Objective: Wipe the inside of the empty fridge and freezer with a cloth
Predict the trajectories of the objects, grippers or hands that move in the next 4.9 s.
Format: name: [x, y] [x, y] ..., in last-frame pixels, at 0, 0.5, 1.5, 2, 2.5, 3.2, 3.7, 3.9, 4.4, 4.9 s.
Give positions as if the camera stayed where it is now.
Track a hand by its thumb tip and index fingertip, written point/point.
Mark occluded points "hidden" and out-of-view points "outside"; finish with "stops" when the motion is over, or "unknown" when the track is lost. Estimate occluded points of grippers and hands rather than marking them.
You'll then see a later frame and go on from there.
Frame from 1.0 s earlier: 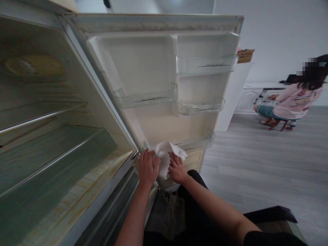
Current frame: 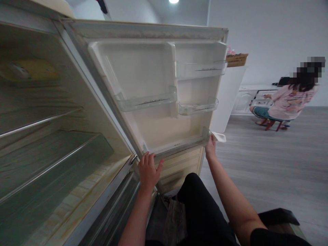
white cloth: [218, 137] [179, 160] [151, 160] [156, 165] [199, 146] [195, 151] [177, 173] [179, 180] [170, 176] [171, 185]
white fridge door with clear shelves: [159, 92] [164, 93] [167, 92] [166, 90] [166, 89] [168, 90] stops
left hand: [162, 160]/[157, 155] [162, 162]/[156, 155] [147, 179]/[134, 167] [157, 169]/[150, 157] [156, 168]/[150, 158] [161, 168]/[153, 157] [160, 174]/[157, 163] [165, 181]/[164, 168] [166, 174]/[165, 180] [174, 186]/[170, 177]
right hand: [210, 135]/[207, 133] [180, 159]/[176, 155] [162, 161]/[156, 159] [162, 164]/[160, 159] [203, 148]/[200, 146] [196, 153]/[192, 151] unknown

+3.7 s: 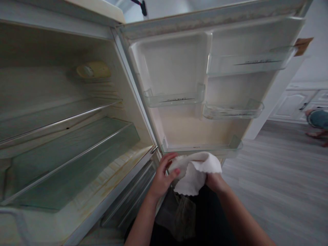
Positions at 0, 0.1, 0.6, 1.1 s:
white cloth: [195, 171] [195, 178] [186, 172] [187, 181]
left hand: [178, 168]/[176, 156] [182, 176]/[182, 163] [184, 169]/[181, 175] [189, 183]/[187, 173]

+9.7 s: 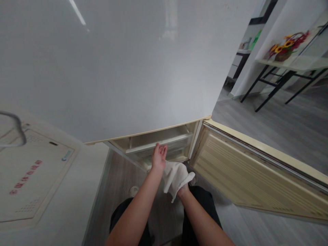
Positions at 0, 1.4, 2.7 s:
white cloth: [176, 178] [173, 183] [171, 188]
plastic freezer drawer: [158, 142] [162, 150] [162, 155]
left hand: [159, 144]/[159, 145] [157, 166]/[165, 166] [159, 172]/[168, 177]
right hand: [190, 166]/[175, 168] [174, 166]/[169, 168] [169, 171]/[168, 178]

